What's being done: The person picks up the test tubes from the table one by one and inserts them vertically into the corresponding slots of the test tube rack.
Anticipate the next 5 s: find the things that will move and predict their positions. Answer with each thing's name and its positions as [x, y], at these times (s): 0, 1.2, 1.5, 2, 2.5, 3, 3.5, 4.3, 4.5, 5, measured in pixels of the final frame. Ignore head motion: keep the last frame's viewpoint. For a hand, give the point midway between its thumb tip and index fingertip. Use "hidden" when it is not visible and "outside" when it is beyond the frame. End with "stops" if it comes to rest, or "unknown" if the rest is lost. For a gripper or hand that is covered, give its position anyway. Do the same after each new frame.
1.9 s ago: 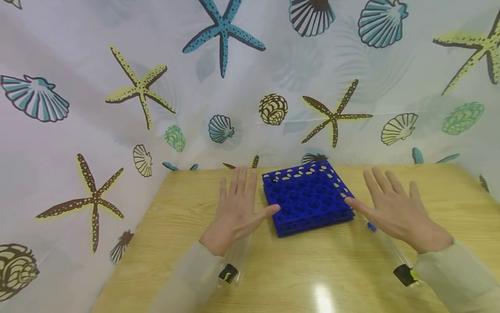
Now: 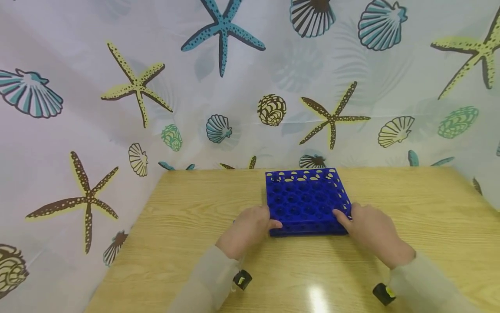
clear test tube with blue cap: [395, 250] [395, 250] [395, 250] [395, 250] [395, 250] [395, 250] [395, 250] [400, 250] [401, 247] [396, 239]
right hand: [341, 213] [342, 229] [343, 227] [346, 228] [376, 213] [383, 226] [381, 231] [384, 229] [385, 225] [381, 218]

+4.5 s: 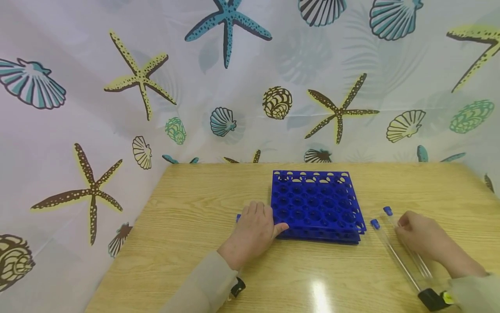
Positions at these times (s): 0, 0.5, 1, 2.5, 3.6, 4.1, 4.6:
clear test tube with blue cap: [409, 244] [404, 236] [399, 226] [383, 195] [366, 204] [363, 211] [362, 214]
right hand: [392, 222] [388, 215] [383, 204] [380, 188] [364, 198] [360, 204] [360, 206]

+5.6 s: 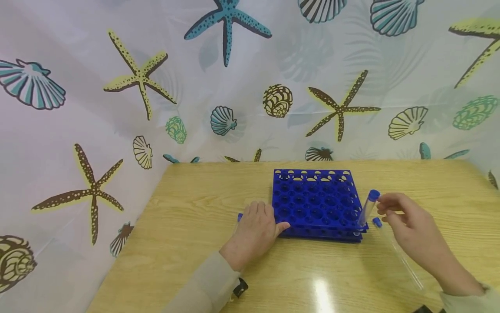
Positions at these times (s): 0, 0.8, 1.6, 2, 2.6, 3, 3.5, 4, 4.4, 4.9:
clear test tube with blue cap: [399, 254] [399, 254] [399, 254] [397, 254] [396, 248] [394, 240] [392, 227] [384, 204] [382, 188] [371, 184]
right hand: [377, 202] [387, 222] [381, 236] [383, 236] [381, 229] [380, 218] [378, 205] [380, 192] [380, 182] [371, 179]

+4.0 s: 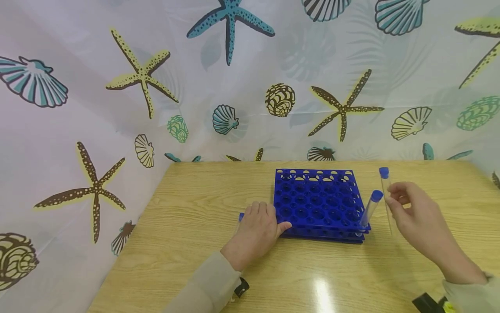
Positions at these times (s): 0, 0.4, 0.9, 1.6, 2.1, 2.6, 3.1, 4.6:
clear test tube with blue cap: [388, 205] [386, 189] [376, 185] [369, 190] [367, 193] [363, 196] stops
right hand: [383, 192] [384, 182] [374, 180] [369, 186] [368, 189] [365, 192] [360, 195] [356, 219]

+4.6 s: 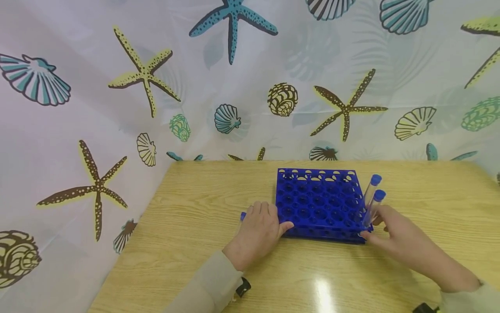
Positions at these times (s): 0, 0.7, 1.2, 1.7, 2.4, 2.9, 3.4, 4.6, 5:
clear test tube with blue cap: hidden hidden hidden hidden [234, 244] [234, 244] [234, 244] [230, 241] [226, 232]
left hand: [280, 221] [279, 221] [280, 221] [278, 220] [249, 198] [234, 213] [236, 227] [236, 225] [232, 217]

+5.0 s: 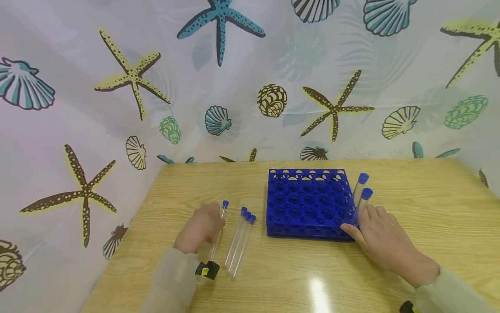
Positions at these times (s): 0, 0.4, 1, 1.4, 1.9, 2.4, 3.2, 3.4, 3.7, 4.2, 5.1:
clear test tube with blue cap: [218, 234] [221, 222] [249, 204] [264, 186] [298, 173] [327, 172] [350, 174] [351, 175] [353, 179] [349, 185] [349, 186]
left hand: [224, 218] [228, 208] [254, 187] [267, 175] [296, 164] [324, 163] [348, 163] [349, 164] [350, 168] [348, 176] [335, 175]

